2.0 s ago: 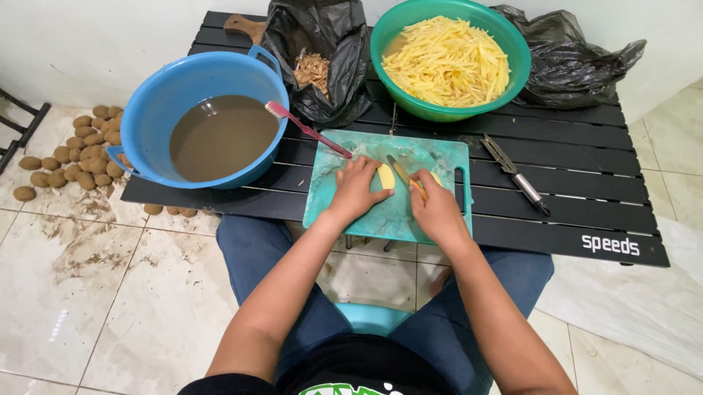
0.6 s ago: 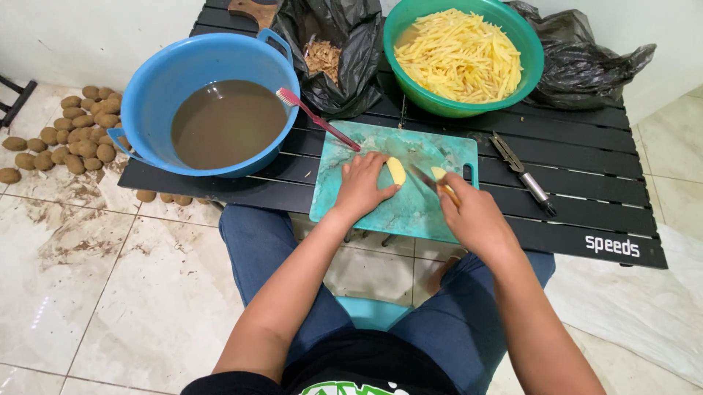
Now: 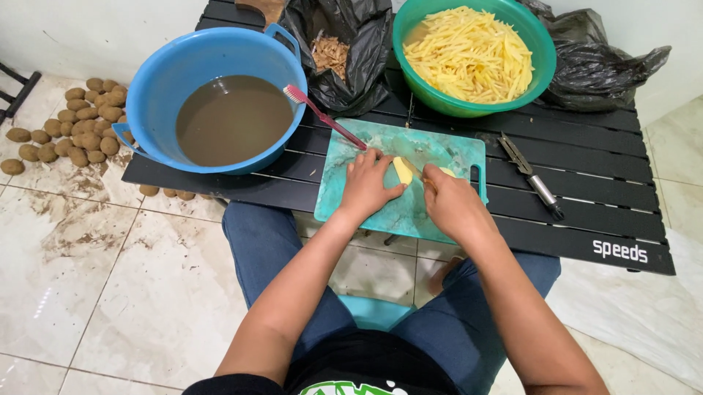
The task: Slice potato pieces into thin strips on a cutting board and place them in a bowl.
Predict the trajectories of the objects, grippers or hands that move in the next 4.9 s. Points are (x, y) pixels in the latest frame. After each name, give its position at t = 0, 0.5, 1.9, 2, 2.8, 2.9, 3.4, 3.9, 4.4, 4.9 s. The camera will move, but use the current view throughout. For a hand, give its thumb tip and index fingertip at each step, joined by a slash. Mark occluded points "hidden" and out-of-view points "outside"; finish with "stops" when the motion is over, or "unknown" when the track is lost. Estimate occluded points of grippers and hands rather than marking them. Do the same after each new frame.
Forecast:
orange-handled knife: (421, 176) (444, 205) (440, 180) (424, 169) (431, 192) (437, 199) (426, 171) (420, 169) (419, 171) (429, 188)
right hand: (428, 187)/(420, 180) (451, 216)/(445, 206) (447, 190)/(442, 181) (428, 179)/(424, 169) (443, 203)/(431, 190) (445, 212)/(436, 199) (430, 181)/(425, 171) (423, 181)/(418, 170) (422, 183)/(416, 171) (435, 198)/(428, 186)

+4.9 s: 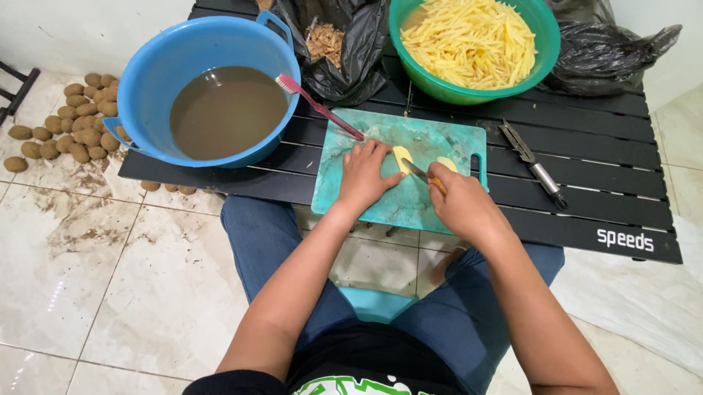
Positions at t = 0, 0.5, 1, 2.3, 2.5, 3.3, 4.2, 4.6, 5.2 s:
orange-handled knife: (426, 178) (443, 193) (431, 158) (445, 179) (443, 177) (433, 178) (434, 178) (437, 177) (495, 179)
peeled potato slice: (402, 159) (403, 160) (403, 158) (403, 138) (413, 67) hidden hidden hidden hidden
left hand: (401, 177)/(391, 153) (401, 178)/(391, 154) (401, 180)/(389, 151) (423, 128)/(422, 137) (423, 46)/(426, 54) (415, 14)/(415, 20) (411, 30)/(414, 31) (403, 21)/(413, 21) (418, 19)/(447, 6)
right hand: (432, 188)/(426, 176) (450, 204)/(443, 193) (434, 174)/(433, 160) (460, 184)/(453, 175) (457, 181)/(450, 173) (448, 186)/(436, 180) (449, 186)/(439, 180) (451, 186)/(441, 181) (505, 192)/(505, 184)

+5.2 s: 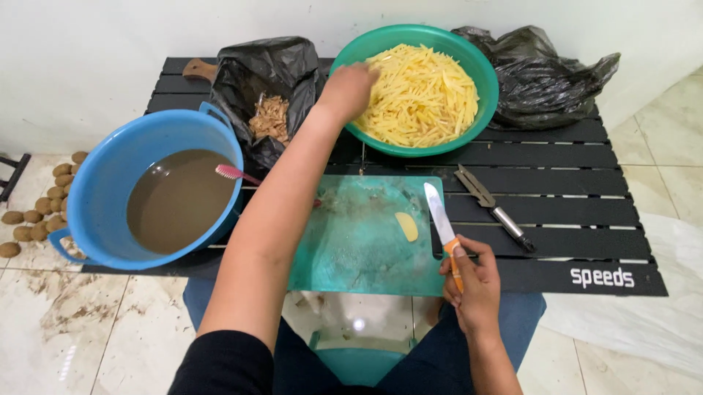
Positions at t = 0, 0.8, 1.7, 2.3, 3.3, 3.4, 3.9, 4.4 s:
orange-handled knife: (447, 237) (463, 247) (385, 243) (392, 257) (382, 249) (386, 257) (394, 259) (379, 251)
peeled potato slice: (406, 226) (402, 228) (369, 235) stops
left hand: (353, 86)/(380, 69) (400, 234)/(400, 229) (370, 253)/(364, 239) (370, 250)/(362, 237) stops
right hand: (458, 251)/(458, 241) (475, 261)/(476, 249) (391, 258)/(387, 245) (400, 273)/(393, 262) (391, 260)/(384, 251) (397, 272)/(389, 261) (404, 271)/(399, 259) (387, 264)/(379, 250)

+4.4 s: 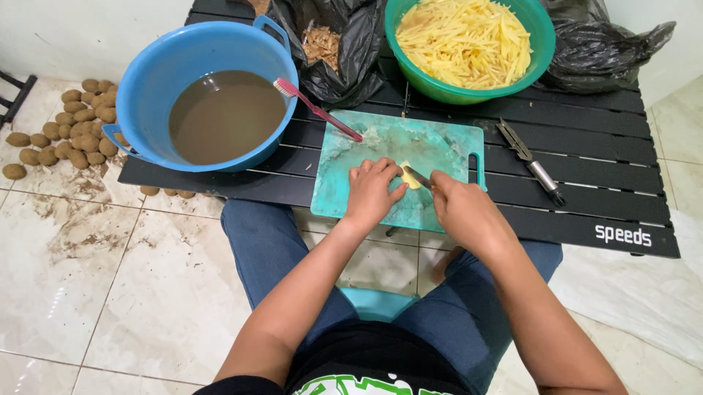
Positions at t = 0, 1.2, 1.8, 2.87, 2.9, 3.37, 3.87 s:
orange-handled knife: (427, 183) (427, 188) (447, 211) (446, 189) (446, 189) (432, 173) (429, 172)
peeled potato slice: (410, 177) (408, 176) (410, 176) (407, 167) (407, 167) (405, 53) hidden
left hand: (403, 189)/(399, 179) (400, 184)/(398, 183) (400, 185)/(397, 183) (417, 165)/(420, 164) (421, 164)/(426, 166) (416, 37)/(414, 35) (416, 9)/outside
right hand: (437, 194)/(426, 184) (437, 203)/(428, 193) (463, 219)/(452, 209) (463, 192)/(453, 183) (463, 191)/(453, 183) (447, 179)/(440, 170) (444, 180)/(432, 174)

